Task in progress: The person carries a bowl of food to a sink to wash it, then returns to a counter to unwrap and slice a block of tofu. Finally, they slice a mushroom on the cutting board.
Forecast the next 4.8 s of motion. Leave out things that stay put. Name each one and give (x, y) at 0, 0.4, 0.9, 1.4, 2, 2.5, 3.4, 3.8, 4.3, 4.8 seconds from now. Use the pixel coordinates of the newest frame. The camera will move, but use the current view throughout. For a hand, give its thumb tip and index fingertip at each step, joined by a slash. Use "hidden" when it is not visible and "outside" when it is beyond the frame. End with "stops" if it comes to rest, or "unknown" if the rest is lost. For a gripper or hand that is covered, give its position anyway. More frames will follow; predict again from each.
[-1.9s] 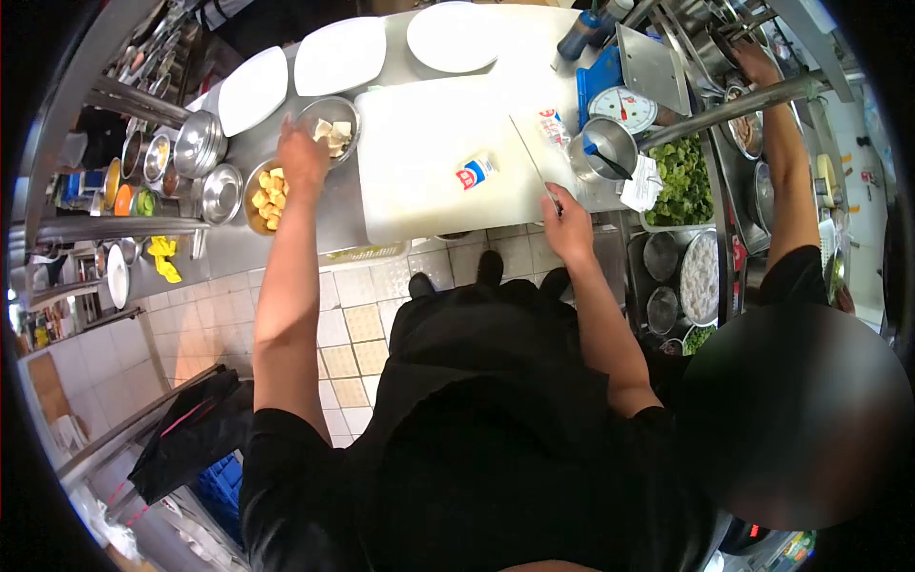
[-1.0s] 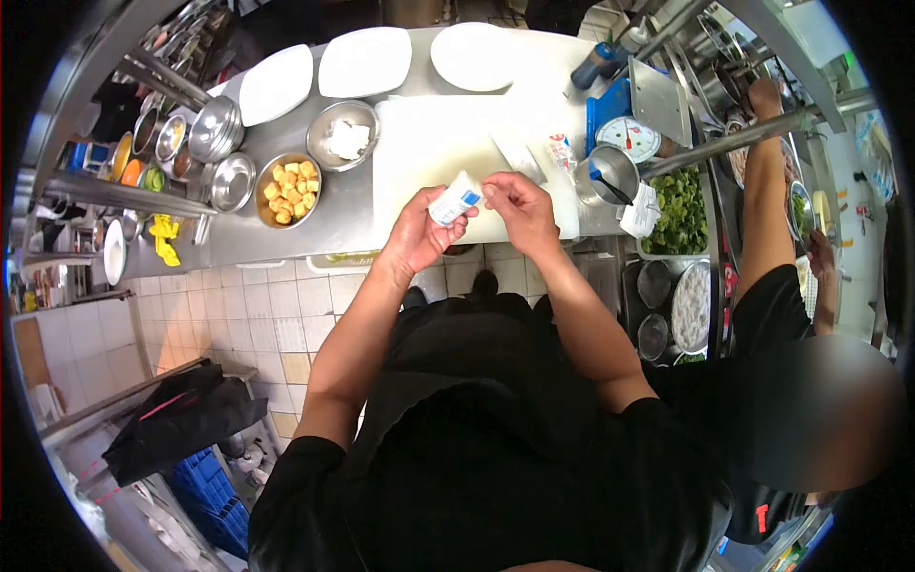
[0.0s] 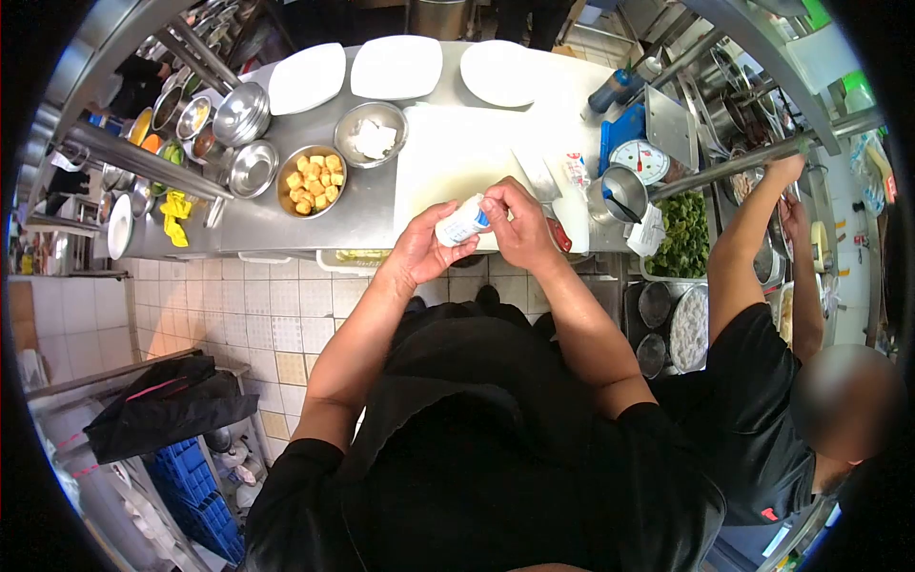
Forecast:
white tofu block: (462, 222) (449, 220) (429, 217) (420, 218) (415, 239) (399, 282) (482, 232) (505, 240) stops
clear plastic tofu wrapper with blue label: (466, 220) (455, 218) (440, 209) (464, 190) (438, 83) (537, 134) (561, 149) stops
cleaver with red handle: (540, 186) (540, 186) (540, 186) (540, 186) (540, 186) (540, 186) (546, 251) (550, 256) (545, 255) (542, 254)
left hand: (450, 199)/(473, 205) (437, 196)/(459, 199) (415, 191)/(436, 185) (411, 195)/(433, 191) (403, 221)/(428, 216) (387, 265)/(413, 259) (474, 182)/(495, 220) (502, 186)/(516, 232) (506, 189)/(520, 232) (502, 198)/(521, 233)
right hand: (484, 199)/(487, 199) (466, 195)/(472, 192) (436, 190)/(444, 189) (485, 168)/(483, 175) (453, 70)/(454, 74) (548, 128)/(545, 134) (579, 271)/(572, 254) (583, 273)/(575, 261) (577, 266)/(567, 255) (572, 261)/(562, 250)

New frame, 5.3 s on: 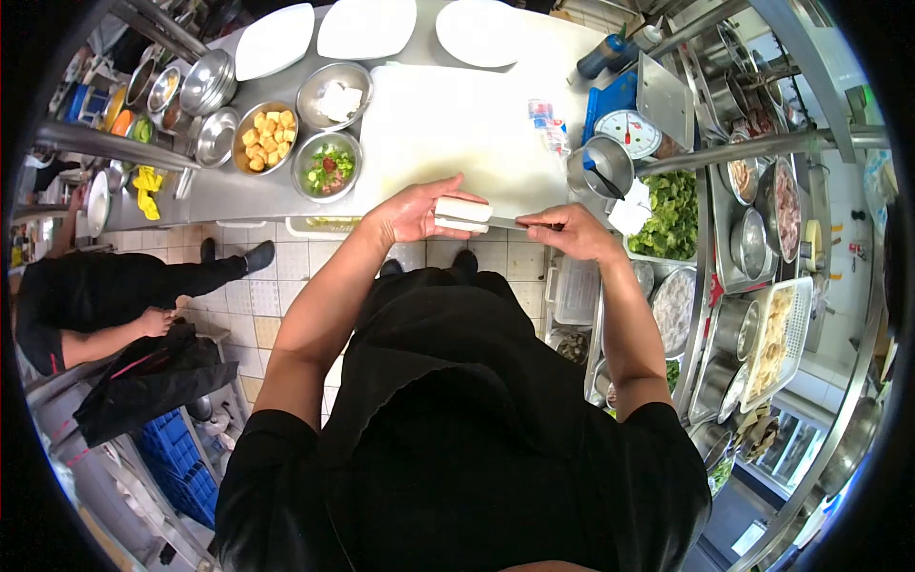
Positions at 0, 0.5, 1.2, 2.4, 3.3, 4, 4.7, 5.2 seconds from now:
white tofu block: (462, 214) (453, 211) (415, 175) (397, 175) hidden hidden hidden hidden
clear plastic tofu wrapper with blue label: (540, 113) (540, 113) (540, 113) (540, 113) (540, 113) (542, 114) (632, 134) hidden
cleaver with red handle: (502, 223) (494, 219) (436, 202) (426, 184) (505, 159) (506, 139) stops
left hand: (459, 170)/(483, 202) (451, 174)/(476, 196) (393, 156)/(418, 153) (365, 149)/(404, 144) (335, 148)/(352, 144) (361, 219)/(365, 215) (359, 225)/(362, 221) (366, 241)/(359, 221)
right hand: (531, 231)/(523, 219) (526, 230)/(522, 216) (462, 241)/(465, 224) (452, 223)/(455, 206) (518, 193)/(516, 191) (548, 123)/(573, 113) (583, 99)/(594, 93) unknown

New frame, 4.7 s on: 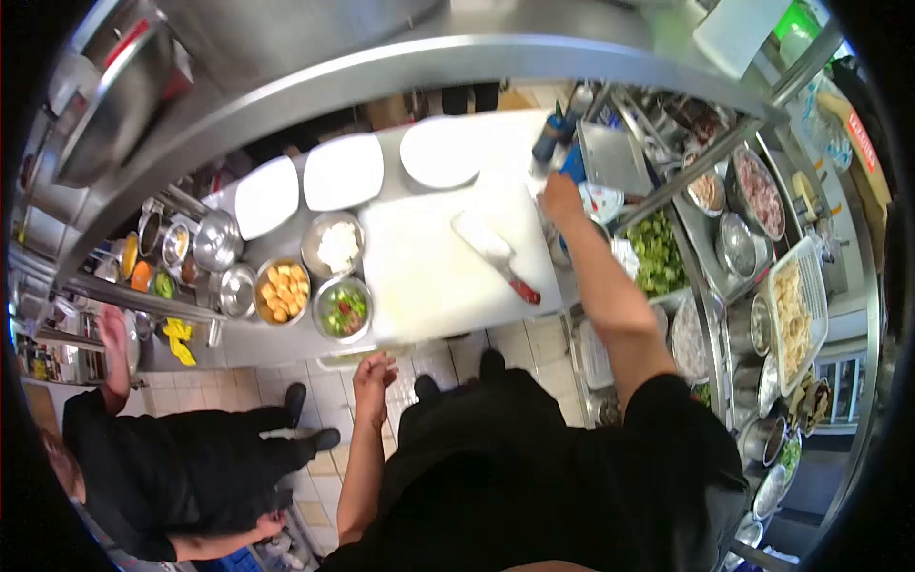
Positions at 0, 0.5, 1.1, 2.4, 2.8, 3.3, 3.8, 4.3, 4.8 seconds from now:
clear plastic tofu wrapper with blue label: (596, 200) hidden hidden hidden hidden (547, 209) stops
cleaver with red handle: (490, 249) (490, 249) (490, 249) (490, 249) (490, 249) (479, 240) (505, 278) (495, 298) (476, 282)
dark brown mushrooms: hidden hidden hidden hidden (455, 258) (438, 283) (449, 279) (459, 285) (441, 282)
left hand: (382, 356)/(384, 351) (391, 369)/(382, 354) (346, 401)/(337, 390) (352, 390)/(343, 379) (351, 390)/(342, 379) (378, 371)/(372, 359) (452, 287)/(456, 284) (464, 290)/(467, 289) (467, 288)/(470, 288)

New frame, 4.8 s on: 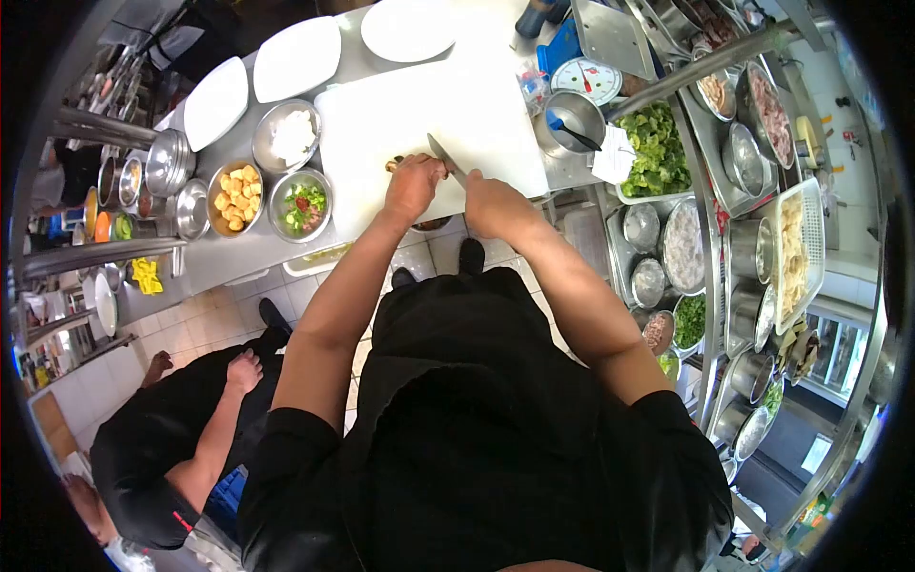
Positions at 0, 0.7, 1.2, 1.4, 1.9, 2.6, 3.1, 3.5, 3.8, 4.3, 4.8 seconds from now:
cleaver with red handle: (449, 162) (450, 172) (452, 178) (459, 174) (447, 168) (449, 175) (447, 160) (457, 165) (446, 173) (444, 173) (442, 181)
dark brown mushrooms: (407, 163) (407, 161) (406, 165) (420, 166) (410, 164) (409, 164) (400, 164) (425, 179) (437, 176) (440, 173) (445, 174)
left hand: (438, 169)/(441, 169) (435, 167)/(437, 167) (402, 164)/(412, 161) (420, 173)/(423, 170) (437, 178)/(442, 173) (436, 177)/(439, 176) (397, 161)/(397, 153) (424, 183)/(424, 174) (429, 178)/(429, 173) stops
right hand: (482, 198)/(481, 187) (474, 212)/(478, 200) (477, 217)/(483, 210) (481, 215)/(487, 209) (481, 206)/(481, 195) (479, 216)/(479, 206) (477, 204)/(480, 194) (478, 209)/(486, 203) (470, 214)/(476, 207) (473, 215)/(476, 205) (467, 221)/(471, 211)

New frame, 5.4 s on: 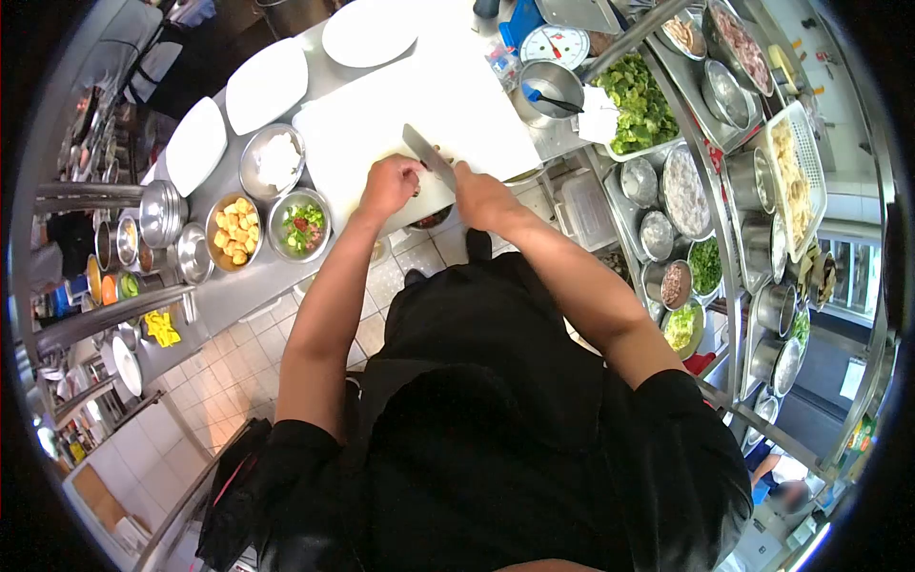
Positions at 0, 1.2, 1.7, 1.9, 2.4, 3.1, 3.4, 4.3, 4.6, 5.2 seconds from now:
cleaver with red handle: (430, 157) (426, 169) (427, 167) (429, 173) (443, 156) (447, 207) (492, 212) (482, 154) (475, 164) (474, 168)
left hand: (412, 170)/(418, 167) (417, 177)/(422, 170) (419, 179)/(421, 174) (420, 180)/(423, 174) (410, 169)/(409, 162) (424, 157)/(438, 141) (424, 166)/(455, 157) (443, 170)/(441, 151) (433, 187)/(421, 152) (433, 187)/(421, 164)
right hand: (468, 192)/(468, 180) (465, 201)/(464, 190) (465, 195)/(465, 186) (464, 205)/(464, 193) (478, 193)/(481, 183) (490, 235)/(489, 217) (532, 249)/(533, 229) (502, 193)/(506, 182) (494, 202)/(499, 190) (495, 208)/(500, 196)

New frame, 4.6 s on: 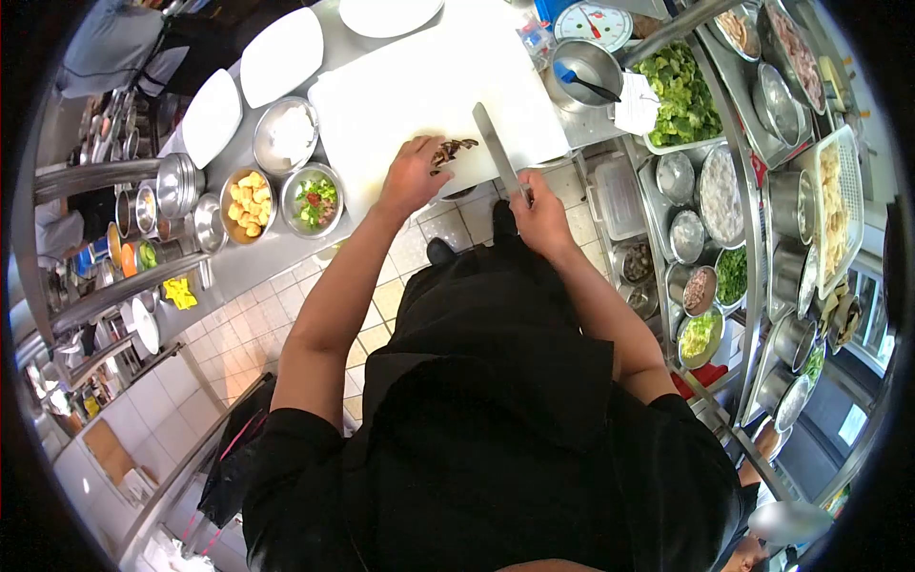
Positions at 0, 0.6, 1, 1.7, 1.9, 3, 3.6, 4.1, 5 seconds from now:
cleaver with red handle: (496, 149) (495, 153) (502, 147) (486, 152) (482, 148) (466, 139) (458, 139) (452, 125) (457, 137)
left hand: (450, 169)/(439, 132) (450, 170)/(439, 144) (463, 150)/(462, 128) (439, 138)/(448, 131) (439, 142)/(450, 130) (453, 161)/(449, 140) (454, 159)/(450, 142) stops
right hand: (514, 191)/(521, 178) (514, 197)/(521, 185) (517, 193)/(525, 181) (507, 193)/(512, 180) (508, 190)/(513, 176) (489, 182)/(498, 167) (489, 180)/(496, 167) (489, 167)/(491, 156) (488, 181)/(491, 171)

